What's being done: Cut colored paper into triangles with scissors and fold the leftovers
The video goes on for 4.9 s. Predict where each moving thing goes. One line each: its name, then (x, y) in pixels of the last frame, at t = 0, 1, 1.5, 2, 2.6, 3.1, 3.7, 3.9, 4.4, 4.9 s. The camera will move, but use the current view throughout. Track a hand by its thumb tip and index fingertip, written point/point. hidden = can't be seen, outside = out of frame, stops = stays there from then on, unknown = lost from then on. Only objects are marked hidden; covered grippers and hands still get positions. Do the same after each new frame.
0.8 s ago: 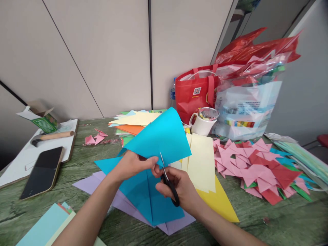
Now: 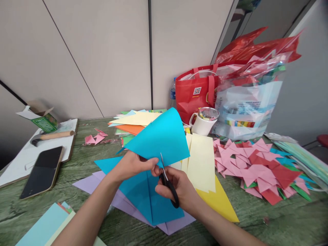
left hand: (160, 161)/(157, 166) (165, 163)/(158, 170) (161, 154)/(152, 170) (161, 158)/(154, 171) (161, 157)/(153, 171) (160, 153)/(154, 168) (162, 157)/(155, 172) (162, 157)/(155, 172) (163, 157)/(155, 172) (159, 156)/(153, 167)
right hand: (154, 191)/(157, 180) (155, 186)/(161, 183) (156, 184)/(159, 181) (155, 185)/(157, 179) (155, 183)/(160, 181) (155, 188)/(160, 181) (158, 184)/(158, 176) (158, 186)/(159, 177) (155, 183)/(161, 179) (157, 191)/(158, 177)

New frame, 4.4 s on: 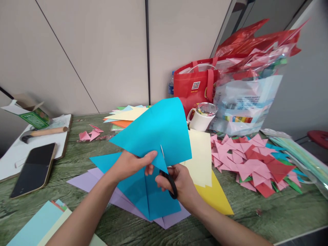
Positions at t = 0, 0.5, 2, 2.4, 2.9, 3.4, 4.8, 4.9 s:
left hand: (159, 153)/(151, 168) (155, 153)/(150, 163) (163, 159)/(154, 175) (163, 160)/(155, 176) (164, 160)/(154, 176) (158, 147)/(151, 158) (162, 154)/(152, 167) (162, 154)/(152, 168)
right hand: (152, 180)/(157, 175) (153, 188)/(155, 173) (154, 181)/(156, 173) (154, 179)/(158, 174) stops

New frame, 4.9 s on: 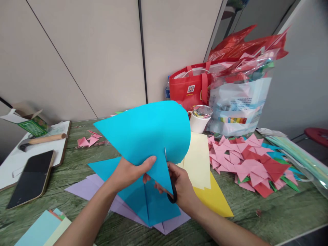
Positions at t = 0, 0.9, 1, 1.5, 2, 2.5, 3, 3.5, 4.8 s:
black-handled scissors: (170, 176) (173, 170) (173, 170) (173, 171) (173, 171) (174, 170) (174, 169) (174, 162) (174, 154)
folded blue paper sheet: (148, 135) (153, 141) (153, 141) (152, 141) (152, 141) (146, 138) (144, 136) stops
left hand: (159, 158)/(150, 172) (162, 163)/(155, 172) (162, 163)/(155, 170) (163, 163)/(156, 170) (163, 163)/(155, 171) (148, 151)/(148, 145) (148, 146)/(147, 133) (151, 151)/(153, 144) (154, 151)/(153, 138)
right hand: (153, 182)/(157, 175) (156, 179)/(158, 162) (156, 179)/(158, 162) (156, 179)/(158, 165) (162, 170)/(158, 169) (162, 171)/(159, 166) (159, 171)/(159, 164) (159, 170)/(160, 161) (160, 168)/(162, 162)

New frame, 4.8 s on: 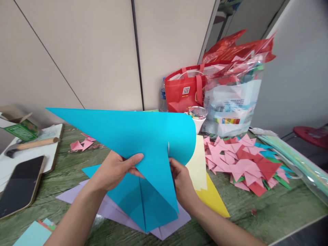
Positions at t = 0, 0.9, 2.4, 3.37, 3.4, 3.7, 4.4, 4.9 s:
black-handled scissors: (170, 157) (171, 159) (171, 170) (171, 153) (171, 153) (171, 153) (173, 152) (172, 151)
folded blue paper sheet: (137, 140) (140, 142) (140, 149) (141, 150) (141, 150) (141, 150) (144, 154) (144, 154)
left hand: (149, 155)/(148, 141) (150, 158)/(146, 137) (133, 147)/(133, 128) (136, 147)/(135, 131) (136, 147)/(135, 130) (136, 147)/(135, 131) (139, 151)/(133, 160) (140, 151)/(135, 157)

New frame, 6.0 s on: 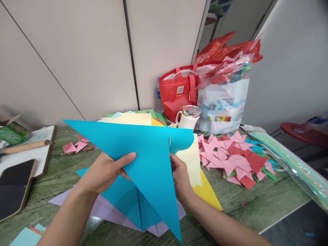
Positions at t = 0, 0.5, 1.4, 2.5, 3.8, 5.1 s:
black-handled scissors: (170, 148) (170, 150) (171, 151) (173, 157) (172, 160) (161, 165)
folded blue paper sheet: (143, 157) (144, 158) (145, 160) (145, 162) (144, 164) (128, 123)
folded blue paper sheet: (130, 199) (130, 199) (130, 199) (130, 199) (130, 199) (133, 191)
left hand: (137, 154)/(132, 158) (139, 155)/(137, 154) (138, 156)/(136, 153) (137, 157)/(139, 148) (135, 154)/(138, 142) (109, 195)/(122, 165)
right hand: (155, 166)/(158, 158) (156, 165)/(159, 157) (157, 165)/(160, 158) (160, 161)/(161, 156) (162, 159)/(163, 161) (165, 164)/(161, 163)

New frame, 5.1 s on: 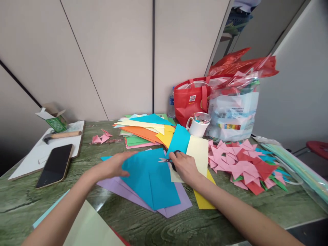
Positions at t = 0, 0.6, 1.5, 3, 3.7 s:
black-handled scissors: (172, 160) (175, 171) (179, 148) (166, 168) (167, 171)
folded blue paper sheet: (149, 174) (151, 171) (145, 146) (145, 122) (162, 135)
left hand: (130, 174)/(140, 154) (120, 170)/(136, 165) (149, 159)/(149, 146) (148, 134)/(145, 131) (159, 142)/(158, 133)
right hand: (176, 159)/(172, 158) (167, 170)/(167, 165) (167, 148)/(170, 140) (155, 177)/(153, 167) (159, 179)/(156, 170)

